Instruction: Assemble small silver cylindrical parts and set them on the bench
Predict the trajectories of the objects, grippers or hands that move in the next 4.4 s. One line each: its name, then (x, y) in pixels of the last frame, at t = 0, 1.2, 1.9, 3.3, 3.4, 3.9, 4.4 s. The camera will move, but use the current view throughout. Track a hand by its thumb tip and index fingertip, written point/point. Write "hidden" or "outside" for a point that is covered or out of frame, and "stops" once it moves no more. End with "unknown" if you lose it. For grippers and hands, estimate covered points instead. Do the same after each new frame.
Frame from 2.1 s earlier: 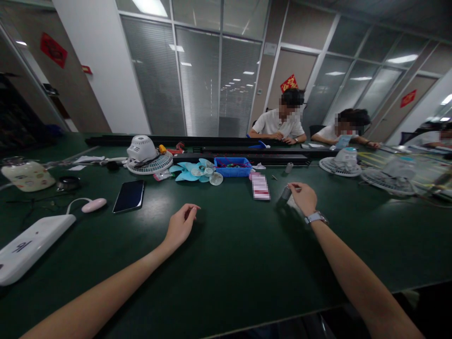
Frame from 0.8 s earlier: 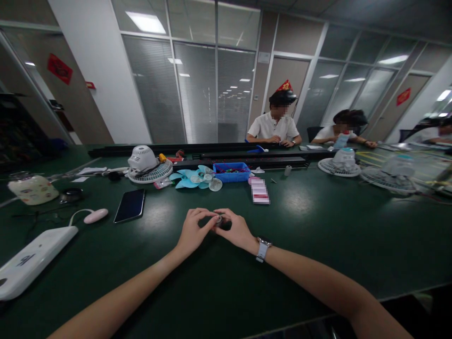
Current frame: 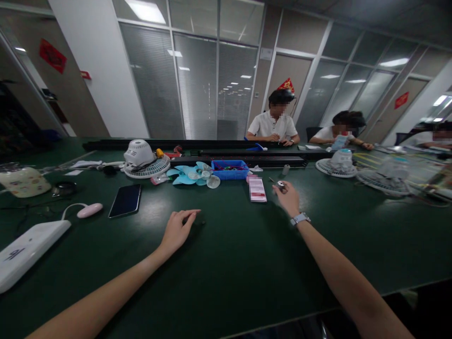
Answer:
silver metal cylinder: (281, 187) (281, 193) (281, 193) (213, 219) (228, 208) (285, 193) (283, 196)
left hand: (197, 215)/(201, 212) (186, 213)/(191, 219) (188, 213)/(192, 220) (200, 220)/(201, 217) (202, 224)/(203, 221) (187, 210)/(192, 209) (185, 210)/(190, 212)
right hand: (270, 188)/(274, 183) (274, 184)/(273, 184) (284, 185)/(283, 186) (211, 228)/(213, 215) (227, 214)/(229, 204) (280, 193)/(288, 188) (201, 229)/(203, 220)

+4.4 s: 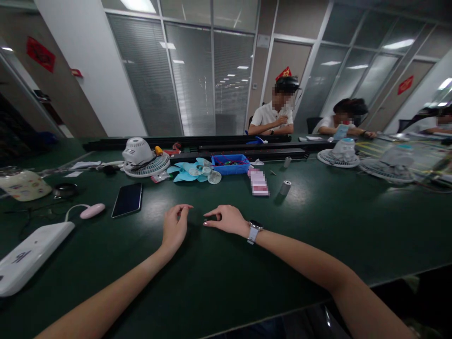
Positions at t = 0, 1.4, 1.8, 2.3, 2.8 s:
silver metal cylinder: (285, 188) (285, 188) (285, 186) (217, 212) (215, 212)
tiny dark metal insert: (205, 220) hidden hidden hidden (205, 194)
left hand: (186, 207)/(191, 208) (188, 207)/(193, 209) (189, 207)/(193, 210) (209, 214)/(212, 206) (205, 201)/(206, 199)
right hand: (204, 225)/(205, 216) (287, 181)/(285, 181) (281, 187)/(285, 184) (213, 219)/(211, 209) (211, 223)/(211, 211)

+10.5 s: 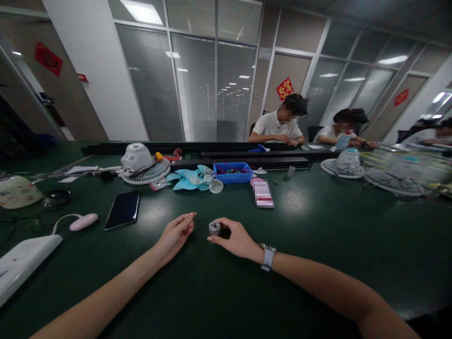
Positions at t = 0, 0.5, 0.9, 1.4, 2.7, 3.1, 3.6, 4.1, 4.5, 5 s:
silver metal cylinder: (214, 229) (217, 229) (217, 229) (225, 223) (286, 200) (286, 200) (286, 200) (286, 200) (287, 199) (251, 207)
tiny dark metal insert: hidden hidden hidden hidden (203, 233) (223, 222) hidden hidden hidden hidden
left hand: (195, 216)/(196, 214) (215, 230)/(216, 224) (216, 226)/(218, 222) (208, 233)/(211, 229) (192, 221)/(198, 223) (190, 223)/(195, 231) (193, 225)/(190, 237) (194, 226)/(190, 237) (195, 226)/(190, 238) (196, 226)/(197, 237)
right hand: (209, 240)/(209, 226) (210, 241)/(211, 227) (209, 241)/(210, 228) (221, 231)/(220, 220) (204, 236)/(205, 231) (224, 220)/(225, 218) (288, 191)/(287, 193) (288, 190)/(287, 191) (284, 194)/(287, 190) (249, 206)/(249, 198)

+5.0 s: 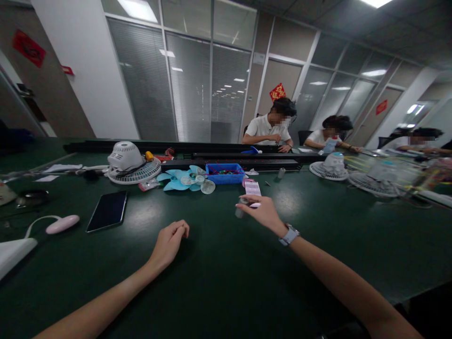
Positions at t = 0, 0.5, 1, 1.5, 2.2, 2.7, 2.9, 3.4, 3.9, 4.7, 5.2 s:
silver metal cylinder: (241, 208) (207, 227) (206, 228) (227, 214) (279, 200) (279, 200) (279, 200) (279, 200) (279, 200) (280, 199) (219, 222)
tiny dark metal insert: hidden hidden (200, 215) (198, 233) (197, 231) (197, 231) (196, 231) (253, 194) hidden hidden hidden
left hand: (185, 227)/(187, 239) (201, 228)/(204, 222) (198, 220)/(198, 216) (197, 233)/(199, 231) (187, 222)/(192, 222) (184, 222)/(190, 223) (185, 222)/(191, 222) (185, 222)/(190, 222) (185, 222)/(190, 222) (187, 223)/(191, 223) (202, 231)/(203, 217)
right hand: (239, 207)/(240, 199) (201, 239)/(203, 220) (201, 241)/(204, 225) (223, 219)/(224, 209) (275, 194)/(286, 184) (198, 238)/(198, 224) (197, 235)/(197, 228) (253, 195)/(252, 194) (281, 194)/(280, 194) (276, 197)/(280, 193) (217, 229)/(215, 217)

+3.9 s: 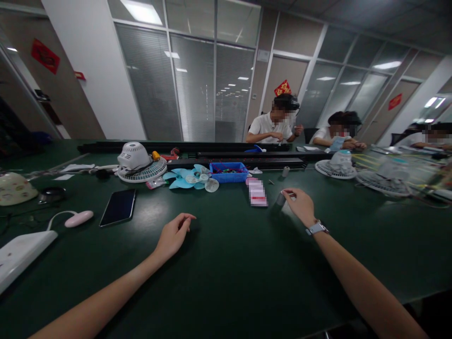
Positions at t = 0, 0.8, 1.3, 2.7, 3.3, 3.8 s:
silver metal cylinder: (280, 199) (283, 196) (222, 218) (266, 194) (282, 197) (282, 197)
left hand: (190, 218)/(195, 219) (191, 219)/(196, 219) (206, 226)/(207, 214) (201, 226)/(202, 222) (191, 216)/(194, 213) (191, 216)/(193, 216)
right hand: (285, 192)/(284, 192) (279, 196)/(284, 191) (220, 224)/(218, 213) (262, 197)/(264, 189) (256, 201)/(258, 189) (199, 229)/(199, 225)

